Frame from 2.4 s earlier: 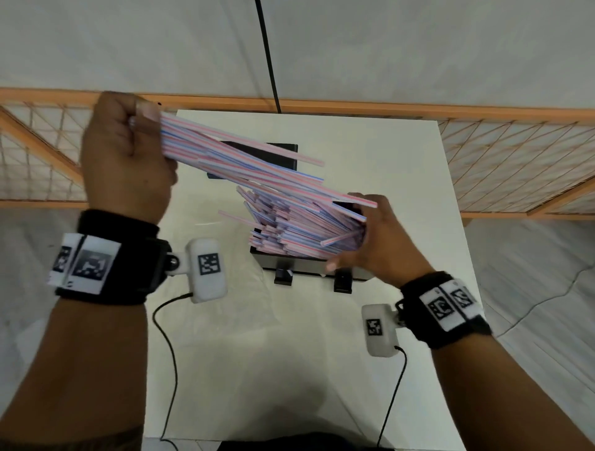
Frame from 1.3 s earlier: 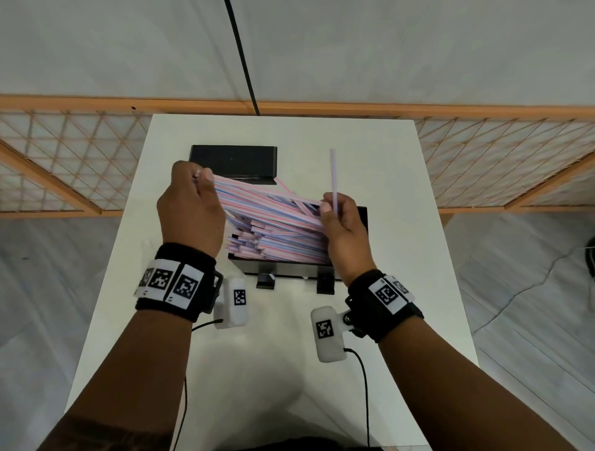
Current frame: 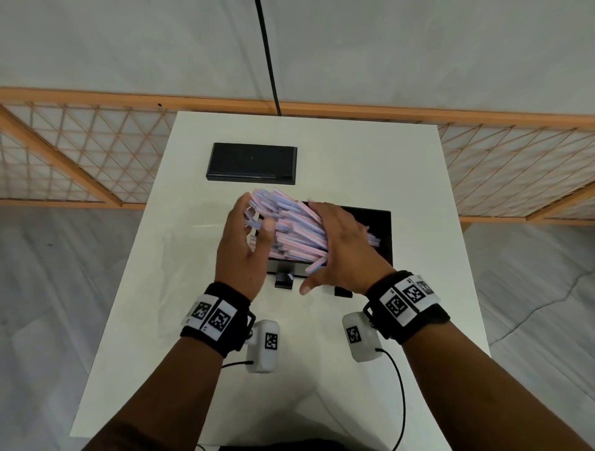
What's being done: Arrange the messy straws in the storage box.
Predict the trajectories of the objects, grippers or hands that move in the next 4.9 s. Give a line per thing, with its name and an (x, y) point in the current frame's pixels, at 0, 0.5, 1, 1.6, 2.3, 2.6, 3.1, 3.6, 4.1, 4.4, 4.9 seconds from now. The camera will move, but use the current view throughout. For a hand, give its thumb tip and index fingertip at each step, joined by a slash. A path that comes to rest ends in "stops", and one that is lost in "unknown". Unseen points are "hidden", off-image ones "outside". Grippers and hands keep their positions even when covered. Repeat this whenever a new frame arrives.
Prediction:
bundle of pink and blue straws: (293, 228) (291, 227) (290, 226) (292, 227) (310, 226) (317, 223) (320, 218) stops
left hand: (270, 219)/(256, 194) (271, 199)/(260, 192) (248, 210)/(255, 191) (255, 207)/(257, 198) (280, 200)/(272, 191) (307, 220)/(277, 187) (312, 231)/(279, 190) (303, 230)/(275, 191) (298, 229)/(271, 194) (295, 227)/(270, 194) (290, 225)/(270, 196)
right hand: (298, 289)/(312, 206) (287, 255)/(306, 224) (294, 257)/(299, 225) (293, 265)/(299, 219) (324, 275)/(328, 242) (302, 281)/(307, 236) (292, 275)/(290, 240) (290, 280)/(285, 241) (288, 281)/(282, 244) (283, 280)/(279, 243) (282, 277)/(278, 236)

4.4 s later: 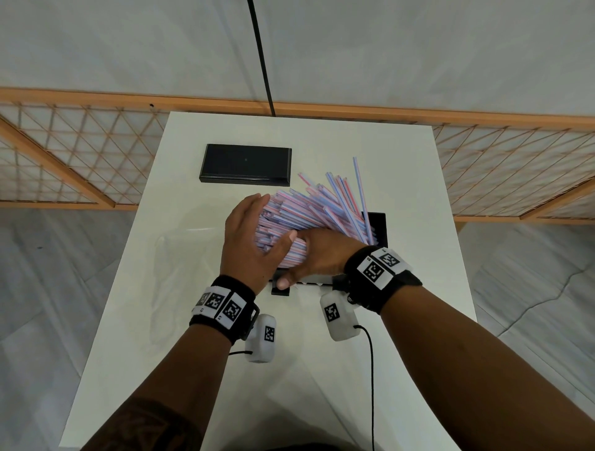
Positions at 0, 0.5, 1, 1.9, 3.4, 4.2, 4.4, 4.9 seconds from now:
bundle of pink and blue straws: (309, 219) (312, 218) (311, 222) (303, 228) (303, 236) (295, 234) (301, 236) (304, 234)
single striped straw: hidden hidden hidden hidden hidden (411, 204) (411, 204) (396, 207)
left hand: (288, 231)/(263, 197) (284, 229)/(263, 199) (295, 231)/(265, 198) (286, 225)/(254, 195) (269, 210)/(240, 190) (267, 206)/(255, 195) stops
right hand: (276, 285)/(273, 247) (276, 282)/(272, 240) (272, 284)/(281, 239) (308, 262)/(331, 248) (371, 275)/(382, 276) (328, 247)/(327, 239) (395, 198)/(391, 199) (403, 229)/(409, 232)

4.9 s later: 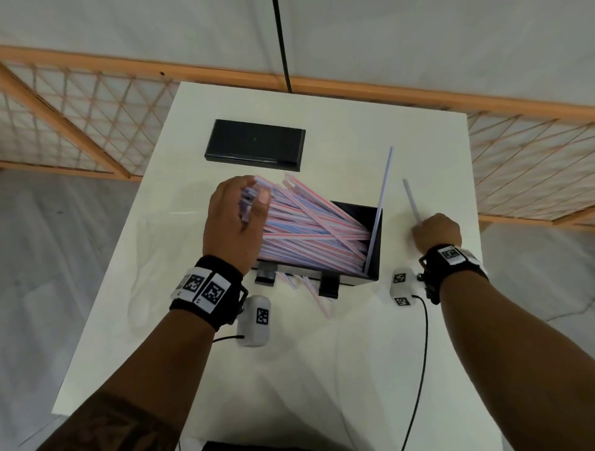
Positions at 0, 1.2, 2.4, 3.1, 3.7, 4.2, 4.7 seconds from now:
bundle of pink and blue straws: (305, 228) (289, 225) (305, 223) (309, 230) (297, 229) (281, 228) (293, 225)
black storage box: (314, 242) (314, 242) (309, 244) (306, 255) (298, 263) stops
small bunch of striped straws: (311, 290) (311, 290) (290, 276) (305, 294) (353, 253) (298, 219) hidden
left hand: (261, 192)/(254, 182) (288, 221)/(248, 171) (282, 212)/(257, 178) (284, 212)/(264, 181) (234, 180)/(255, 174) (203, 158)/(218, 140) (235, 179)/(247, 183)
right hand: (420, 228)/(426, 231) (327, 247)/(329, 233) (281, 277)/(288, 290) (307, 307)/(308, 320) (378, 281)/(395, 298) (321, 246)/(338, 259) (313, 260)/(325, 244)

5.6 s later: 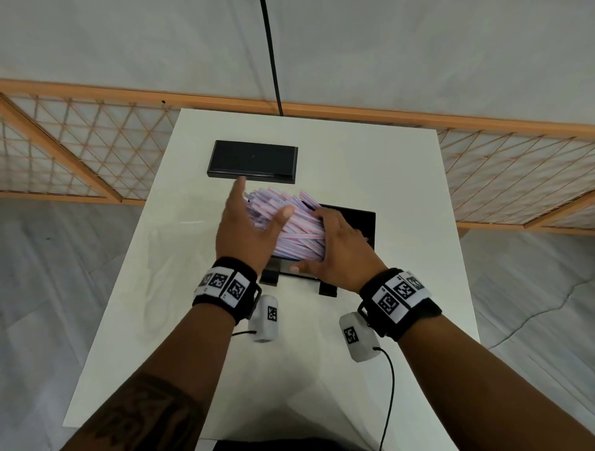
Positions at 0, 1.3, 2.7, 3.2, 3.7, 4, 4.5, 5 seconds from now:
bundle of pink and blue straws: (293, 228) (292, 234) (302, 232) (303, 230) (305, 233) (313, 232) stops
left hand: (289, 208)/(241, 176) (279, 206)/(253, 191) (299, 212)/(284, 189) (284, 211)/(277, 189) (280, 204)/(275, 190) (278, 203)/(277, 188) (283, 203)/(280, 191) (283, 205)/(281, 194)
right hand: (290, 267)/(313, 215) (288, 265)/(286, 236) (286, 259)/(305, 234) (286, 247)/(293, 220) (300, 249)/(319, 220) (299, 281)/(313, 244) (283, 273)/(297, 235) (280, 280)/(299, 251)

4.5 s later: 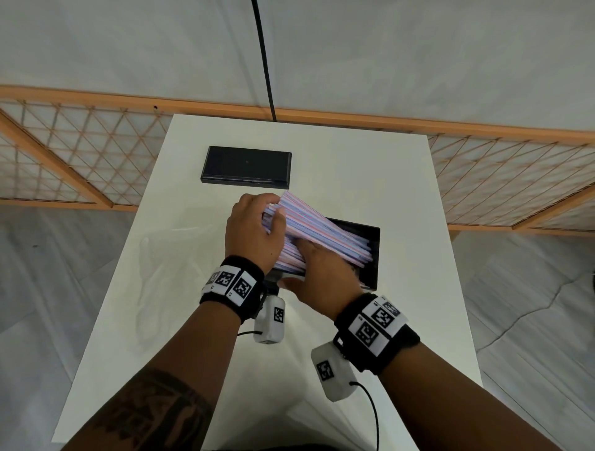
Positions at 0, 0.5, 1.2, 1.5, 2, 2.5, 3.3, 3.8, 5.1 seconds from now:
bundle of pink and blue straws: (311, 237) (311, 236) (311, 236) (312, 238) (300, 244) (311, 247) (313, 248) (326, 252) (300, 252)
black storage box: (318, 255) (318, 255) (318, 255) (318, 255) (318, 255) (318, 255) (318, 255) (324, 262) (304, 261)
left hand: (278, 210)/(275, 197) (278, 211)/(275, 200) (276, 213)/(269, 205) (274, 213)/(271, 204) (274, 218)/(274, 210) (274, 214)/(270, 209) (293, 230)/(295, 231) (292, 229)/(288, 230) (264, 224)/(262, 223)
right hand: (279, 279)/(292, 241) (276, 286)/(294, 256) (271, 280)/(298, 234) (283, 282)/(305, 247) (311, 238)/(317, 223) (358, 242)/(340, 226) (335, 253)/(331, 250) (370, 223)/(379, 225) (381, 225)/(378, 223)

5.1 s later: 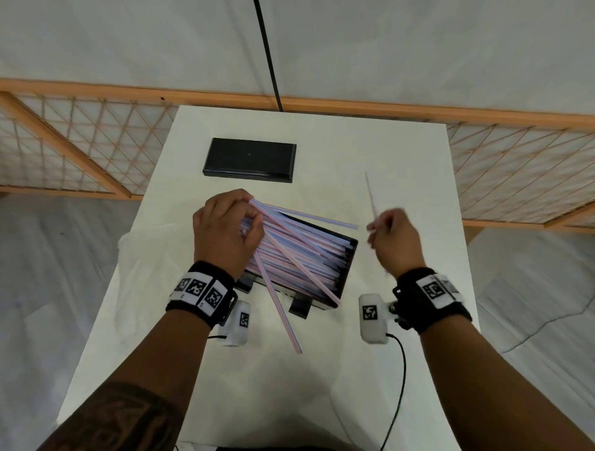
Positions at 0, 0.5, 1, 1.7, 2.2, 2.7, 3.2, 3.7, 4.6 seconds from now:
bundle of pink and blue straws: (293, 251) (279, 244) (274, 244) (267, 238) (269, 236) (266, 236) (261, 236) (268, 238) (270, 243)
left hand: (256, 222)/(254, 220) (250, 218)/(249, 217) (242, 211)/(240, 209) (229, 209)/(228, 194) (231, 214)/(245, 208) (236, 217)/(246, 214) (209, 194)/(217, 181) (261, 222)/(239, 200) (264, 228)/(250, 207)
right hand: (384, 224)/(381, 222) (310, 249)/(307, 241) (303, 256)/(303, 257) (271, 270)/(275, 241) (265, 264)/(276, 200) (270, 259)/(269, 172) (262, 267)/(274, 222) (242, 269)/(266, 224) (260, 283)/(266, 258)

